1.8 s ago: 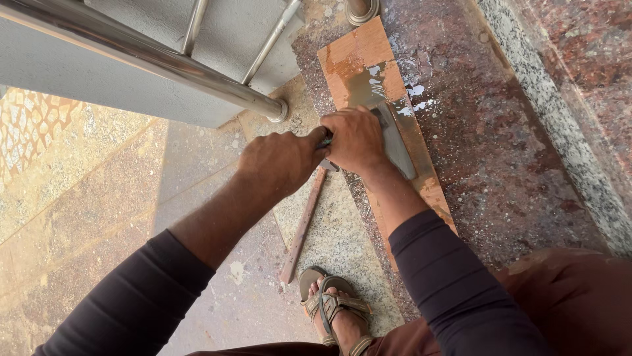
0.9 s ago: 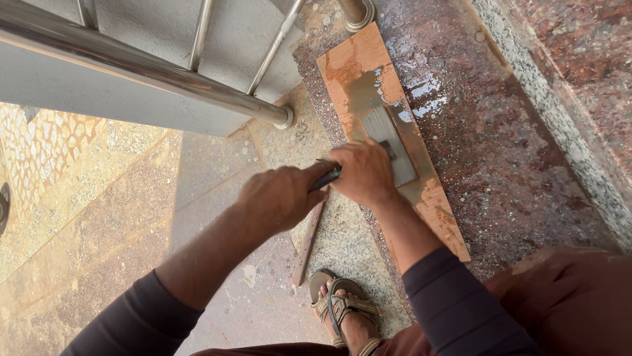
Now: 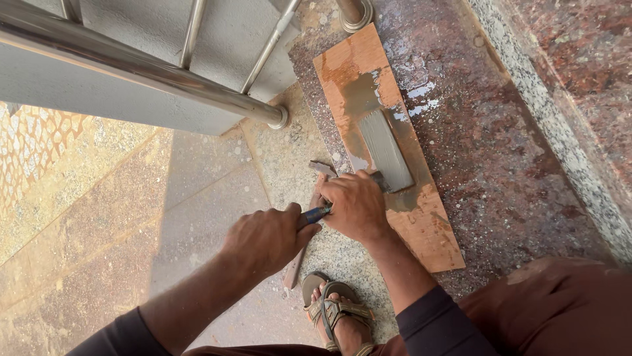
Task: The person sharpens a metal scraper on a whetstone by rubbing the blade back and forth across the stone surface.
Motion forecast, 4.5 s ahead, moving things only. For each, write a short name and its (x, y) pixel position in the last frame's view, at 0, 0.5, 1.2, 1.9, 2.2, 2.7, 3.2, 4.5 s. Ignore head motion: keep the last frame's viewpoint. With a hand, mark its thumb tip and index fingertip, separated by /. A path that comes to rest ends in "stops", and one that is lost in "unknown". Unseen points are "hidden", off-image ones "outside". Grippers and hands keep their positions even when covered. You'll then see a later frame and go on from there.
wide metal scraper (chisel) with brown handle: (324, 211) (318, 192) (328, 210) (310, 153) (331, 209) (340, 236) (341, 243) (347, 245)
left hand: (322, 203)/(292, 209) (316, 198)/(289, 206) (321, 211)/(295, 215) (304, 173)/(278, 178) (315, 244)/(291, 251) (340, 260)/(321, 243) (351, 252)/(335, 222) (357, 257)/(344, 217)
right hand: (316, 189)/(325, 188) (315, 180)/(325, 181) (320, 192)/(327, 191) (313, 172)/(317, 152) (385, 163)/(395, 123) (390, 185)/(389, 182) (398, 173)/(390, 180) (411, 155)/(404, 180)

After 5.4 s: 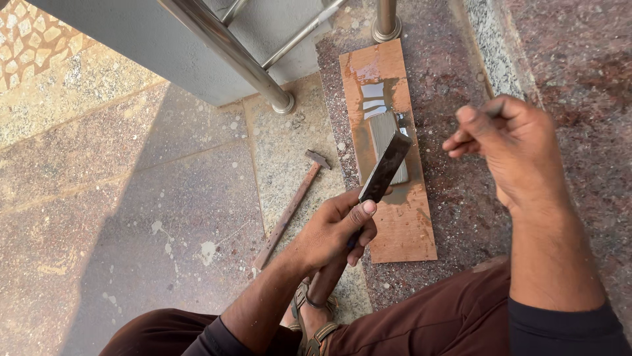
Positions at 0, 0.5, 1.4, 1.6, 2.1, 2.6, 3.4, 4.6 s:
wide metal scraper (chisel) with brown handle: (361, 212) (392, 222) (372, 208) (369, 203) (371, 195) (364, 196) (361, 199) (336, 175)
left hand: (375, 202)/(384, 210) (398, 202)/(408, 225) (384, 189)/(390, 207) (385, 186)/(390, 205) (379, 184)/(387, 208) (375, 182)/(386, 203) (365, 178)/(384, 199) (371, 169)/(353, 165)
right hand: (465, 109)/(465, 120) (579, 94)/(572, 112) (419, 110)/(418, 131) (393, 115)/(390, 131) (394, 135)/(400, 142) (426, 148)/(414, 146) (411, 157)/(403, 150) (414, 150)/(419, 146)

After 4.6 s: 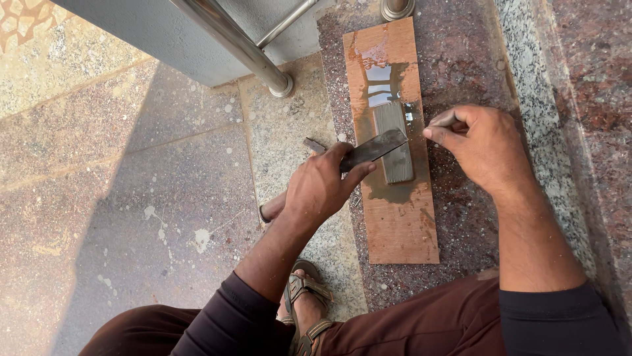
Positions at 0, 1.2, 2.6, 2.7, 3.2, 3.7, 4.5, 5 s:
wide metal scraper (chisel) with brown handle: (336, 169) (327, 155) (323, 151) (321, 129) (318, 140) (316, 134) (315, 142) (318, 135)
left hand: (375, 165)/(354, 158) (373, 155)/(385, 138) (373, 146)/(389, 125) (370, 143)/(382, 120) (365, 141)/(377, 122) (350, 137)/(359, 114) (363, 141)/(375, 130) (371, 144)/(381, 132)
right hand: (424, 144)/(430, 139) (341, 206)/(379, 146) (330, 193)/(382, 131) (332, 186)/(380, 128) (327, 195)/(375, 135) (338, 181)/(376, 133) (336, 200)/(382, 137) (339, 211)/(383, 149)

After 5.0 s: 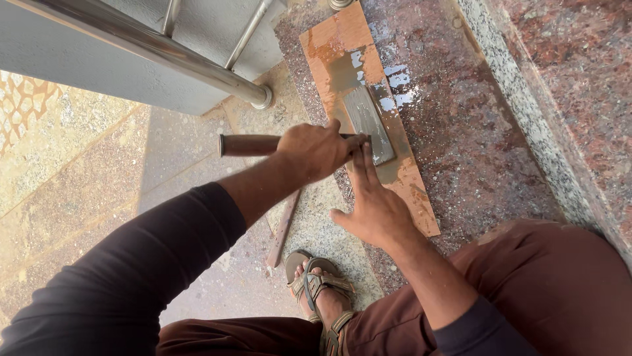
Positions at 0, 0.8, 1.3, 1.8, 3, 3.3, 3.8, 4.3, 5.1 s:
wide metal scraper (chisel) with brown handle: (301, 144) (294, 138) (291, 135) (298, 166) (327, 145) (324, 158) (323, 132) (325, 135) (317, 127)
left hand: (352, 141)/(362, 127) (349, 139)/(357, 119) (343, 131)/(348, 116) (357, 148)/(365, 131) (380, 146)/(389, 133) (365, 141)/(375, 126) (371, 116)/(377, 109) (370, 129)/(376, 117) (370, 129)/(373, 116)
right hand: (338, 212)/(367, 143) (330, 196)/(360, 128) (327, 184)/(355, 117) (337, 207)/(363, 139) (365, 206)/(391, 133) (361, 202)/(379, 127) (359, 171)/(380, 99) (362, 189)/(364, 126) (364, 183)/(374, 110)

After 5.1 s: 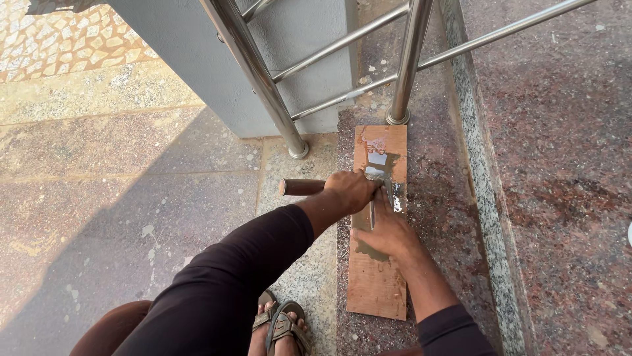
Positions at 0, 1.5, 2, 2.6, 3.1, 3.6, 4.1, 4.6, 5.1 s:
wide metal scraper (chisel) with brown handle: (334, 186) (329, 194) (339, 188) (334, 206) (339, 186) (330, 201) (330, 227) (329, 196) (332, 194)
left hand: (373, 207)/(376, 198) (370, 205)/(369, 200) (369, 210)/(369, 201) (375, 215)/(375, 211) (376, 200)/(377, 194) (368, 206)/(365, 199) (368, 218)/(378, 210) (368, 210)/(371, 201) (366, 211)/(366, 202)
right hand: (350, 244)/(379, 194) (343, 244)/(378, 195) (348, 244)/(380, 195) (355, 261)/(380, 204) (353, 241)/(382, 190) (353, 251)/(380, 201) (354, 267)/(382, 213) (352, 253)/(383, 204) (348, 250)/(377, 198)

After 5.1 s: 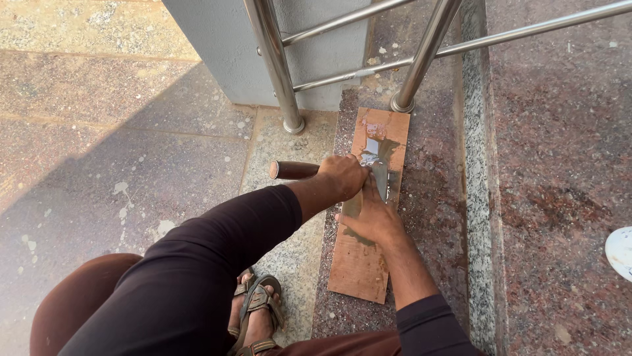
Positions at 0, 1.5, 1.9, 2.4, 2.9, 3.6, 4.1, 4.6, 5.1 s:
wide metal scraper (chisel) with brown handle: (326, 171) (326, 217) (325, 219) (325, 219) (327, 218) (336, 220) (331, 223) (332, 207) (333, 205)
left hand: (357, 190)/(358, 182) (362, 223)/(360, 190) (362, 224)/(360, 191) (362, 225)/(361, 192) (364, 223)/(360, 188) (365, 226)/(361, 199) (360, 228)/(356, 205) (360, 211)/(357, 192) (355, 204)/(353, 195)
right hand: (335, 226)/(368, 180) (381, 202)/(380, 199) (391, 194)/(383, 198) (392, 190)/(384, 194) (388, 198)/(383, 192) outside (585, 162)/(582, 181) (396, 158)/(391, 166) (387, 196)/(389, 181)

